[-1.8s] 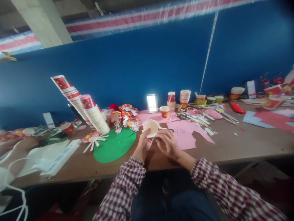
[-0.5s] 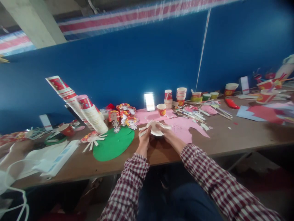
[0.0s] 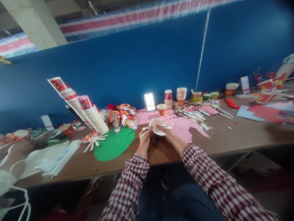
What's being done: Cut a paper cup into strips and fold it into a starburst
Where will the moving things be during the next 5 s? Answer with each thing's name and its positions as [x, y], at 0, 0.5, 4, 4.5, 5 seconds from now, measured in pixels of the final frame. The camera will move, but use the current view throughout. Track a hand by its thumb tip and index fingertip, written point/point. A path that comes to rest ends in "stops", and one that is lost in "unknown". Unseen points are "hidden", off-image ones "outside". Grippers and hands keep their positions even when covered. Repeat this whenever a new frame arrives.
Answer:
right hand: [156, 125]/[155, 124] [156, 126]/[156, 125] [160, 126]/[155, 132] unknown

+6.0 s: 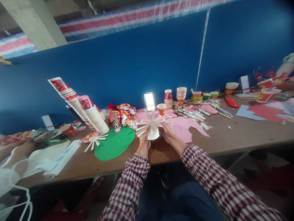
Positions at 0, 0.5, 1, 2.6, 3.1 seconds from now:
red and white paper cup cut into strips: [153, 126] [154, 126] [154, 126] [157, 124] [142, 120]
left hand: [151, 126]/[149, 125] [151, 126]/[150, 126] [151, 127]/[149, 126] [151, 136]/[137, 125] [143, 130]/[142, 127]
right hand: [159, 122]/[155, 123] [157, 124]/[155, 125] [157, 125]/[154, 125] [159, 123]/[157, 127] [155, 129]/[152, 128]

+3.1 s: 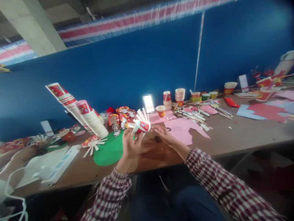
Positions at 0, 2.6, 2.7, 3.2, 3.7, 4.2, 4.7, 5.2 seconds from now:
red and white paper cup cut into strips: [141, 124] [149, 143] stops
left hand: [141, 134]/[141, 130] [128, 139]/[128, 145] [127, 134]/[130, 131] [150, 154]/[152, 147] [153, 153]/[154, 144] [154, 154]/[152, 146] [154, 154]/[152, 143] [154, 153]/[151, 142]
right hand: [154, 132]/[152, 132] [154, 135]/[157, 139] [154, 135]/[156, 138] [154, 138]/[155, 139] [155, 138]/[156, 139] [154, 140]/[150, 139] [153, 143]/[148, 140] [153, 143]/[149, 142]

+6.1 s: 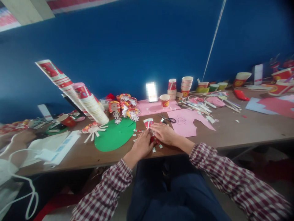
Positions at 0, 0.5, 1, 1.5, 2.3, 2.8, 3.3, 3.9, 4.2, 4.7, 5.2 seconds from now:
red and white paper cup cut into strips: [151, 131] [151, 131] [151, 131] [152, 131] [154, 127] [155, 132] [156, 131] [144, 104] [153, 127] [155, 123] [154, 125]
left hand: [155, 142]/[153, 133] [155, 144]/[152, 132] [156, 144]/[152, 132] [156, 143]/[152, 132] [157, 143]/[158, 130] [157, 142]/[156, 130] [157, 142]/[157, 130] [148, 139]/[143, 125] [152, 153]/[156, 141] [155, 134]/[157, 129] [154, 138]/[156, 133]
right hand: [155, 133]/[149, 128] [153, 144]/[152, 130] [154, 144]/[152, 132] [154, 142]/[154, 129] [150, 138]/[151, 127] [154, 123]/[154, 121] [150, 127]/[155, 123] [150, 109]/[152, 107] [158, 137]/[157, 139] [159, 137]/[156, 136] [159, 132]/[158, 132]

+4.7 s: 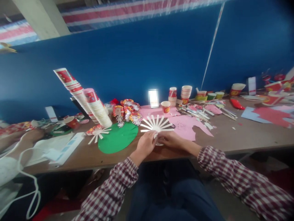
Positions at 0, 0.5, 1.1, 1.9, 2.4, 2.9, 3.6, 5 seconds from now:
red and white paper cup cut into strips: [156, 128] [155, 129] [154, 121] stops
left hand: [156, 138]/[158, 133] [155, 141]/[157, 137] [152, 136]/[153, 133] [154, 123]/[153, 124] stops
right hand: [160, 141]/[157, 139] [160, 136]/[159, 136] [158, 128]/[160, 127] [156, 123]/[154, 124] [156, 123]/[154, 123] unknown

